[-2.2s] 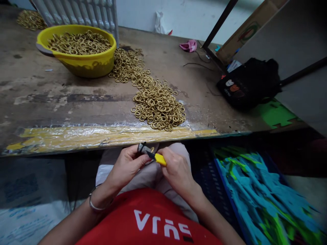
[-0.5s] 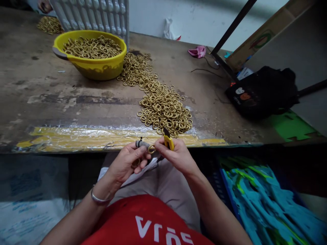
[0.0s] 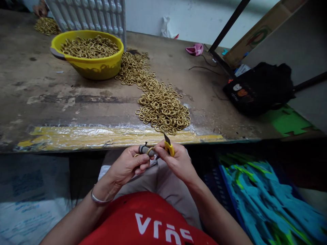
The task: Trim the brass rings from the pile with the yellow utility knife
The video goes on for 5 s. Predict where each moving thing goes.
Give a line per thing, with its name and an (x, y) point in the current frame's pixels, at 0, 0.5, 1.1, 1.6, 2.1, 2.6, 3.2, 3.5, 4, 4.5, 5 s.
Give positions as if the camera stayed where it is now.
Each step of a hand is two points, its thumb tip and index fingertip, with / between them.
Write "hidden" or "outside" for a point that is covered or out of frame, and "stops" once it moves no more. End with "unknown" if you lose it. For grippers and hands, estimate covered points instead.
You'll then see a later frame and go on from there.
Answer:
yellow utility knife: (169, 147) (160, 159) (156, 133) (158, 136) (161, 146) (171, 151) (160, 162) (156, 156) (157, 130) (154, 127) (158, 126)
brass ring: (152, 152) (150, 149) (144, 155) hidden hidden hidden hidden hidden hidden hidden hidden
brass ring: hidden hidden hidden (144, 143) (148, 152) (155, 157) (151, 152) (146, 148) hidden hidden hidden
left hand: (152, 156)/(152, 158) (154, 156)/(149, 162) (146, 161)/(141, 165) (141, 144)/(140, 145) (148, 152)/(147, 156) (155, 161)/(154, 164) (151, 158)/(148, 160) (147, 156)/(146, 160) (139, 151)/(134, 157) (140, 140)/(138, 150) (142, 142)/(141, 140)
right hand: (157, 148)/(156, 155) (164, 159)/(157, 156) (163, 134)/(160, 134) (148, 141)/(150, 147) (149, 151)/(152, 158) (157, 155)/(155, 157) (161, 163)/(155, 162) (159, 156)/(155, 157) (159, 132)/(158, 133) (156, 129)/(157, 129) (146, 131)/(150, 135)

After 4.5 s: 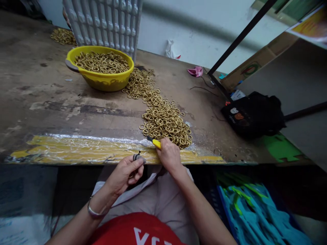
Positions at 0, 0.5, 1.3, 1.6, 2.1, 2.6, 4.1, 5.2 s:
yellow utility knife: (156, 143) (162, 145) (161, 171) (157, 172) (160, 144) (162, 147) (152, 147) (157, 174)
brass ring: hidden (148, 152) (150, 165) (151, 164) (147, 170) hidden hidden hidden
brass ring: hidden hidden hidden hidden hidden (152, 145) (140, 177) hidden
left hand: (144, 160)/(141, 170) (146, 162)/(145, 159) (151, 167)/(150, 170) (151, 169)/(149, 173) (150, 173)/(146, 180) (140, 158)/(138, 164) (141, 173)/(138, 183) (145, 176)/(143, 180)
right hand: (159, 146)/(160, 146) (151, 149)/(154, 154) (159, 172)/(153, 170) (163, 174)/(155, 170) (162, 147)/(161, 147) (157, 148)/(157, 152) (157, 151)/(154, 150) (155, 174)/(151, 177)

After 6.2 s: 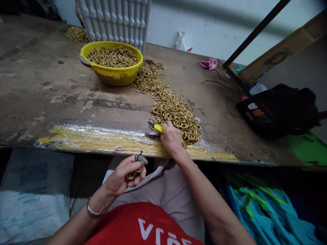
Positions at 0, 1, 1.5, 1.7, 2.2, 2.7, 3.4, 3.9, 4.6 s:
yellow utility knife: (158, 128) (177, 157) (165, 166) (165, 164) (176, 151) (176, 157) (172, 163) (175, 162) (172, 164)
brass ring: hidden (159, 160) (159, 159) (156, 156) (160, 166) (158, 169) (158, 167) (160, 171) (156, 171)
left hand: (142, 162)/(143, 166) (160, 163)/(158, 163) (159, 161)/(154, 168) (156, 161)/(154, 166) (157, 169)/(157, 173) (155, 165)/(153, 165) (159, 173)/(158, 173) (159, 177)/(159, 177) (154, 175)/(157, 177)
right hand: (164, 130)/(162, 130) (161, 160)/(162, 160) (168, 169)/(161, 165) (171, 169)/(163, 165) (163, 152)/(164, 161) (161, 159)/(161, 165) (157, 168)/(159, 166) (162, 162)/(163, 168) (159, 167)/(157, 169)

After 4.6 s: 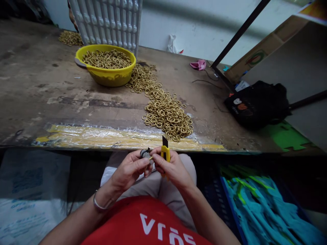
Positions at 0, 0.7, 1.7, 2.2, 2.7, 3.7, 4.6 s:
yellow utility knife: (165, 152) (170, 143) (168, 136) (148, 122) (161, 127) (154, 149) (157, 123)
brass ring: hidden hidden hidden hidden (146, 132) (148, 141) hidden
left hand: (149, 160)/(152, 163) (150, 160)/(151, 161) (150, 169)/(145, 175) (139, 145)/(140, 152) (145, 134)/(147, 136) (148, 148)/(148, 152) (143, 141)/(143, 149)
right hand: (153, 154)/(152, 157) (161, 143)/(162, 147) (169, 139)/(166, 140) (154, 121)/(152, 123) (150, 128)/(152, 134) (161, 149)/(155, 147) (162, 123)/(161, 123)

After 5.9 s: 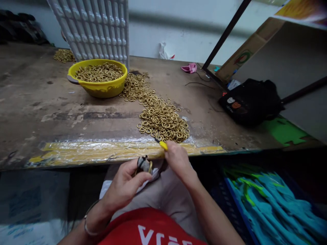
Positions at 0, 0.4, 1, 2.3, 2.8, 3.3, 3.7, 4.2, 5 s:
yellow utility knife: (163, 145) (205, 136) (180, 130) (195, 118) (159, 111) (168, 95) (177, 104) (173, 172) (168, 173)
pile of brass rings: (163, 121) (163, 121) (162, 125) (148, 132) (146, 127) stops
left hand: (152, 170)/(147, 174) (149, 128)/(152, 128) (170, 112)/(170, 113) (109, 120)/(112, 120) (103, 117)/(104, 122) (102, 118)/(104, 121) (99, 117)/(97, 118) (135, 166)/(132, 173) (143, 158)/(140, 162)
right hand: (168, 149)/(164, 150) (208, 124)/(196, 127) (188, 123)/(177, 122) (203, 110)/(189, 112) (166, 101)/(152, 108) (173, 86)/(162, 94) (183, 95)/(169, 103) (170, 160)/(164, 170) (161, 168)/(158, 173)

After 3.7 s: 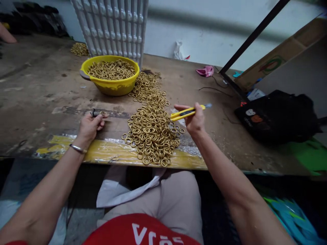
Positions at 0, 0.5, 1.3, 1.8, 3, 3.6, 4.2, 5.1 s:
yellow utility knife: (189, 112) (176, 187) (171, 187) (173, 184) (176, 181) (164, 187) (184, 180) (171, 188)
left hand: (105, 117)/(103, 118) (136, 174)/(132, 180) (145, 165)/(141, 168) (132, 152)/(132, 157) (158, 187)/(155, 191) (156, 187)/(154, 189) (150, 192)/(147, 192) (152, 188)/(150, 189)
right hand: (197, 102)/(179, 109) (174, 172)/(166, 183) (163, 180)/(160, 185) (163, 181)/(160, 183) (163, 181)/(160, 174) (169, 189)/(162, 184) (165, 180)/(159, 173) (160, 186)/(156, 184)

